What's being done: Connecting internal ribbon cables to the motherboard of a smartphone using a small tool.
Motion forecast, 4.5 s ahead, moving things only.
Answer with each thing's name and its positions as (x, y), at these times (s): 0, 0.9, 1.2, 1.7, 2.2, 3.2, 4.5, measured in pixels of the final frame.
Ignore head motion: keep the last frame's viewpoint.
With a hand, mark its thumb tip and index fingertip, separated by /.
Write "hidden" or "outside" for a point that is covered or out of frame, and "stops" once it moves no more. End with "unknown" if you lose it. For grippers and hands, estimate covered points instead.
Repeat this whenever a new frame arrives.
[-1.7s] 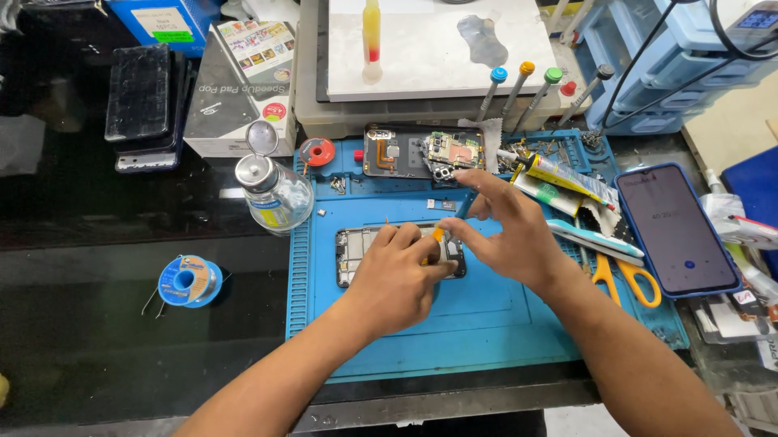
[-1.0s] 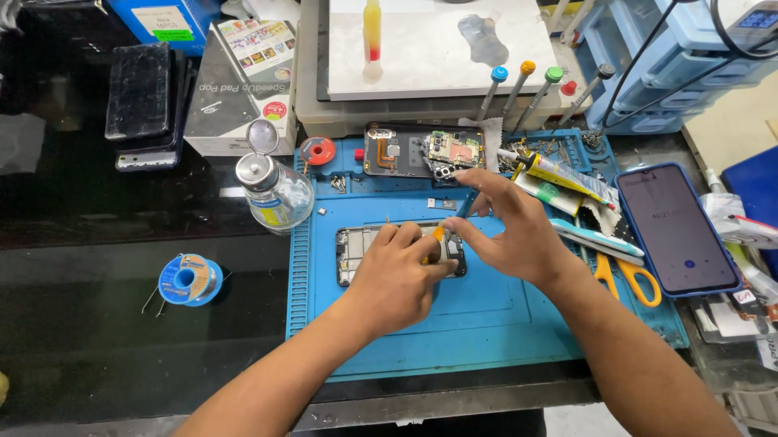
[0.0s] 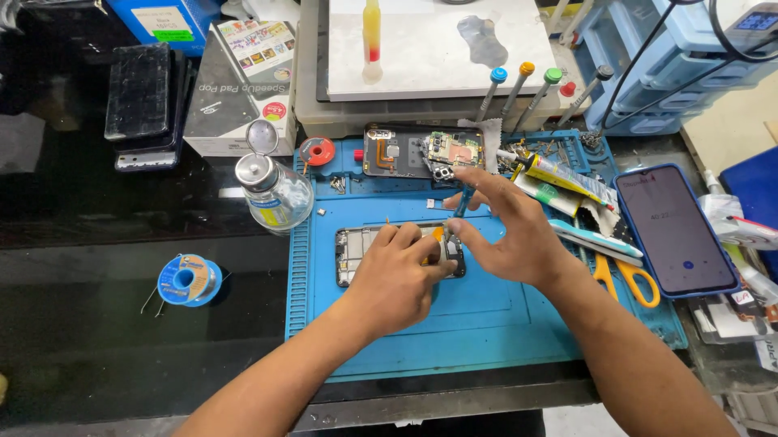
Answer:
blue precision screwdriver: (459, 214) (459, 214) (460, 213) (459, 213) (459, 214) (494, 181) (513, 227)
left hand: (428, 270)/(449, 271) (429, 272)/(449, 271) (428, 271)/(450, 270) (429, 273)/(449, 271) (429, 271)/(448, 271) (415, 261)/(441, 260) (416, 286)/(393, 208)
right hand: (452, 220)/(455, 167) (448, 222)/(452, 170) (451, 225)/(455, 172) (455, 219)/(458, 172) (454, 224)/(455, 174) (471, 199)/(512, 132) (505, 236)/(492, 202)

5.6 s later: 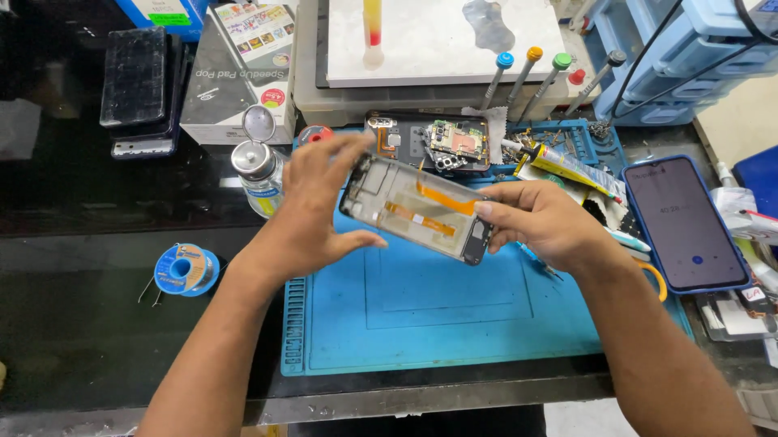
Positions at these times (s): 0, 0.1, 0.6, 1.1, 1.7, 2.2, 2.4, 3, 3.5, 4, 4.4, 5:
smartphone frame with orange ribbon cables: (417, 208) (422, 181) (421, 161) (425, 168) (444, 197) (450, 187) (452, 186) (438, 198) (436, 198) (431, 202) (439, 202) (438, 203)
left hand: (384, 248)/(371, 143) (382, 209)/(305, 98) (441, 238)/(432, 199) (433, 233)/(425, 189) (424, 220)/(442, 202) (423, 220)/(436, 188) (425, 221)/(439, 187) (449, 243)/(440, 207) (441, 266)/(433, 211) (439, 264)/(435, 222) (441, 272)/(442, 245) (446, 267)/(442, 238)
right hand: (480, 210)/(462, 207) (486, 199)/(471, 194) (461, 223)/(441, 206) (455, 233)/(438, 213) (450, 235)/(438, 220) (450, 231)/(443, 213) (455, 228)/(447, 212) (443, 229)/(437, 225) (444, 229)/(435, 201) (439, 234)/(431, 205) (431, 232)/(433, 200) (452, 208)/(456, 200)

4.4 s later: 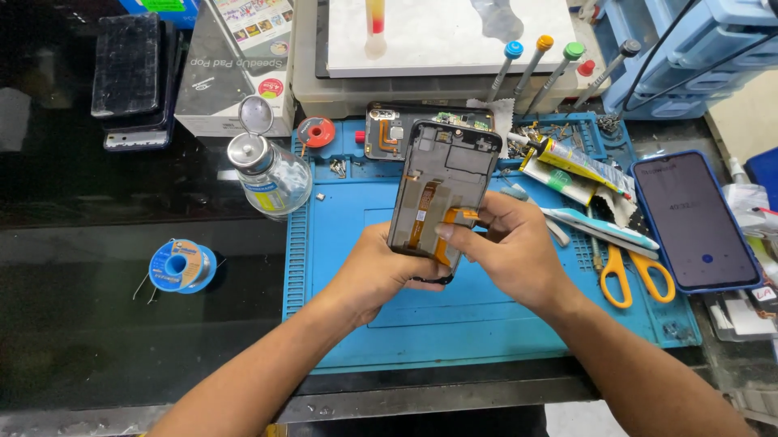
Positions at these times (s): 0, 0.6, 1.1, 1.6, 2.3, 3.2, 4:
left hand: (445, 271)/(446, 243) (451, 267)/(447, 236) (450, 263)/(444, 233) (449, 259)/(443, 228) (450, 254)/(442, 226) (462, 257)/(458, 238) (457, 256)/(454, 239)
right hand: (436, 230)/(437, 197) (457, 205)/(461, 197) (463, 211)/(468, 205) (462, 217)/(466, 213) (463, 221)/(460, 222) (469, 213)/(469, 203) (471, 198)/(476, 196)

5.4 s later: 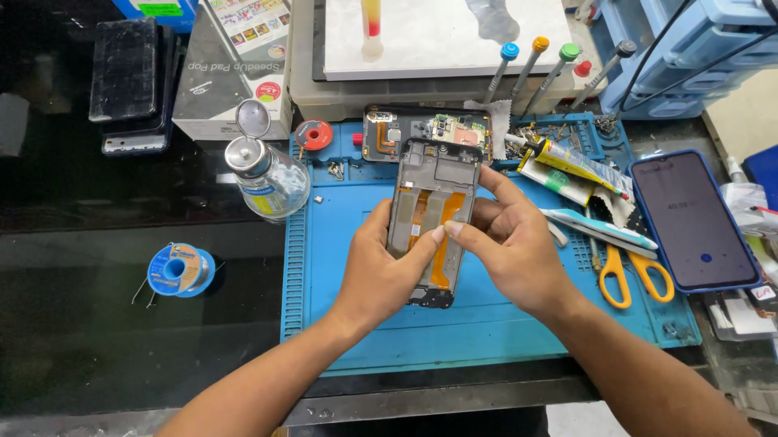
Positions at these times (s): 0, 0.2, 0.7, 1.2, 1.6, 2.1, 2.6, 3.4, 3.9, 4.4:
smartphone frame with orange ribbon cables: (432, 222) (439, 226) (441, 227) (434, 227) (430, 229) (437, 233) (449, 220) (433, 226) (440, 236) (435, 234)
left hand: (443, 231)/(435, 214) (451, 229)/(445, 216) (454, 229)/(448, 220) (426, 213)/(432, 225) (418, 216)/(422, 235) (421, 219)/(424, 243) (456, 233)/(454, 213) (415, 211)/(418, 201) (422, 221)/(422, 222) (420, 218)/(421, 223)
right hand: (440, 227)/(451, 162) (454, 211)/(461, 163) (456, 208)/(461, 168) (449, 209)/(452, 165) (439, 223)/(449, 171) (443, 216)/(450, 172) (465, 200)/(470, 168) (437, 215)/(433, 215) (448, 205)/(439, 201) (447, 206)/(438, 199)

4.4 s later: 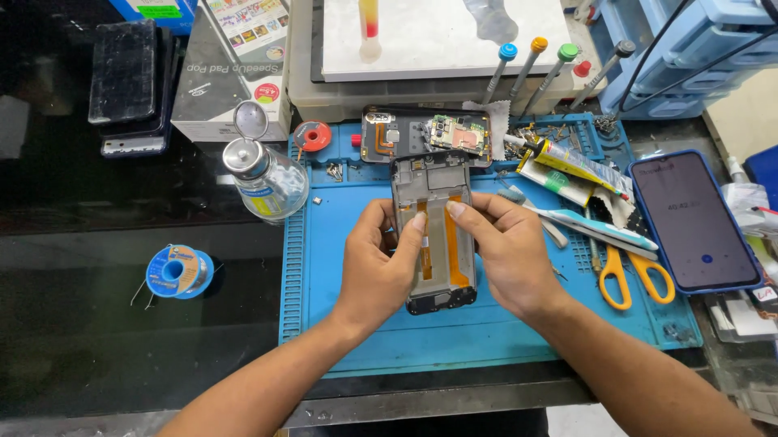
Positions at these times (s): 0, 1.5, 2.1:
smartphone frame with orange ribbon cables: (434, 233) (425, 252) (418, 251)
left hand: (419, 218)/(419, 223) (423, 218)/(431, 218) (431, 226)/(425, 207)
right hand: (446, 205)/(437, 198) (484, 208)/(468, 184) (489, 206)/(481, 163)

